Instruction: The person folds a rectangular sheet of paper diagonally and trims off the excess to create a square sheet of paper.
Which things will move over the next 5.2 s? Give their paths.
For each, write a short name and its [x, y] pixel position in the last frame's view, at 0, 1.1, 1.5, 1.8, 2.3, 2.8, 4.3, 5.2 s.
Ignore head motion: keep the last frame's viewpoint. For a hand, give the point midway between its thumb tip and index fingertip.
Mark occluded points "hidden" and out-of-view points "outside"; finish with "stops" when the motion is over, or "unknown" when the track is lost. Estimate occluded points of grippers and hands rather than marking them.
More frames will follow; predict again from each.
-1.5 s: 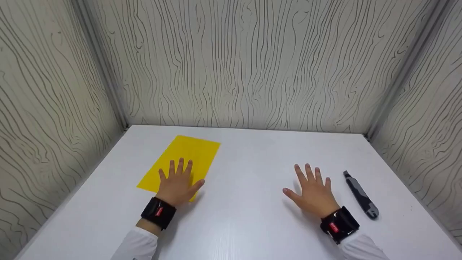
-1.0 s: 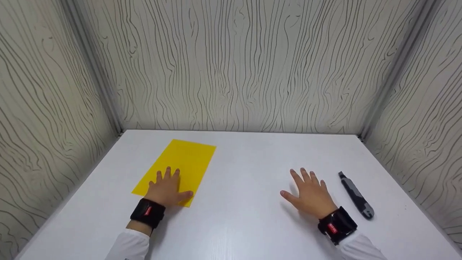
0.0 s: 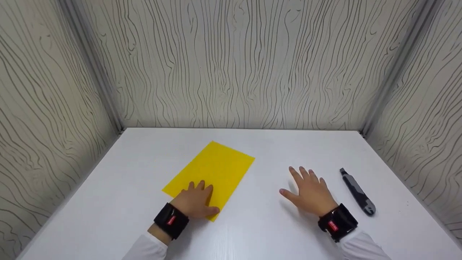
yellow sheet of paper: [212, 174] [238, 180] [252, 187] [256, 190] [258, 191] [258, 190] [260, 181] [263, 187]
left hand: [221, 204] [241, 215] [254, 223] [256, 227] [252, 225] [244, 219] [238, 211] [242, 211]
right hand: [290, 186] [277, 196] [267, 206] [266, 216] [266, 219] [264, 214] [270, 211] [281, 204]

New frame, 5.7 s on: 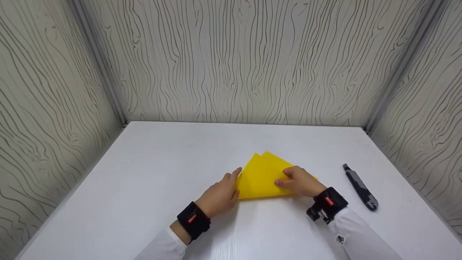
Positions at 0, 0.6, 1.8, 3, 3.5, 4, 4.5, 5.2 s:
left hand: [246, 188] [259, 208] [261, 210] [261, 216] [258, 217] [259, 212] [259, 213] [261, 216]
right hand: [286, 188] [285, 186] [271, 192] stops

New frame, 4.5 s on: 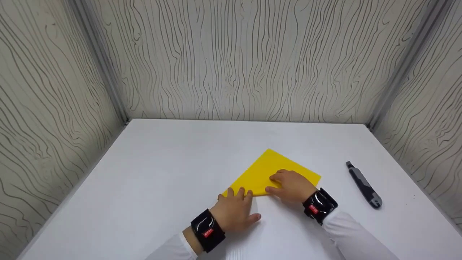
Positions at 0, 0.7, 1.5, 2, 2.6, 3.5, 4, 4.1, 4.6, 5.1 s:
left hand: [261, 211] [263, 214] [264, 216] [266, 217] [254, 220] [264, 218] [259, 219] [257, 220] [251, 222] [242, 219]
right hand: [273, 191] [273, 191] [270, 191] [274, 191] [284, 191] [282, 201] [275, 211] [276, 210] [289, 208] [301, 207]

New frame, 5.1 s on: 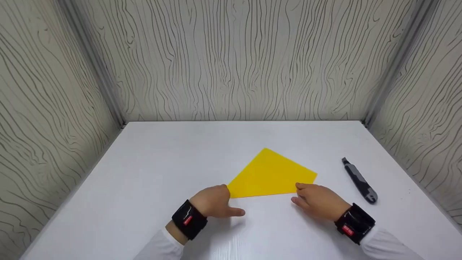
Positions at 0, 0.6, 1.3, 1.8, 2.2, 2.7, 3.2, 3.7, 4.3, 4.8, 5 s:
yellow sheet of paper: [267, 176] [268, 175] [268, 176] [268, 176] [265, 178] [259, 177] [258, 176] [257, 174] [256, 172] [262, 174] [260, 171]
left hand: [239, 218] [234, 213] [233, 212] [248, 219] [248, 223] [246, 218] [249, 217] [247, 213] [244, 211] [252, 213] [251, 198]
right hand: [298, 205] [304, 201] [305, 203] [307, 203] [307, 195] [292, 187] [294, 175] [297, 174] [286, 176] [279, 174] [279, 173]

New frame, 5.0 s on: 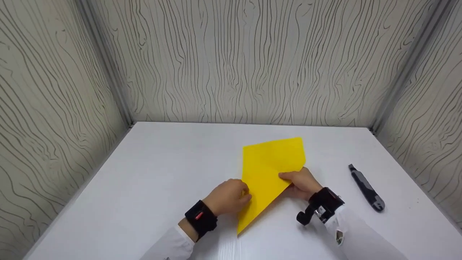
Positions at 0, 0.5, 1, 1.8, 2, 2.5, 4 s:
yellow sheet of paper: [266, 175] [263, 169] [261, 166] [261, 171] [262, 173] [260, 176] [258, 188]
left hand: [256, 202] [253, 169] [249, 165] [248, 169] [247, 170] [246, 169] [248, 174]
right hand: [284, 177] [283, 170] [291, 165] [299, 172] [299, 172] [297, 173] [299, 179]

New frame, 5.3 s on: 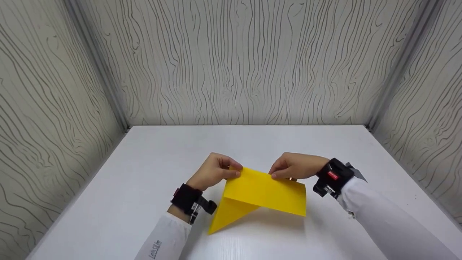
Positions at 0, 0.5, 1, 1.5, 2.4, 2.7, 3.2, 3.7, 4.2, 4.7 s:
yellow sheet of paper: [253, 194] [254, 196] [254, 196] [252, 197] [251, 204] [252, 202] [251, 200] [252, 196] [249, 192] [249, 190]
left hand: [248, 177] [249, 178] [249, 179] [248, 177] [262, 187] [262, 185] [260, 182] [256, 178] [250, 174] [248, 171]
right hand: [275, 186] [272, 187] [272, 186] [270, 189] [269, 192] [270, 189] [269, 189] [274, 188] [277, 186] [282, 185]

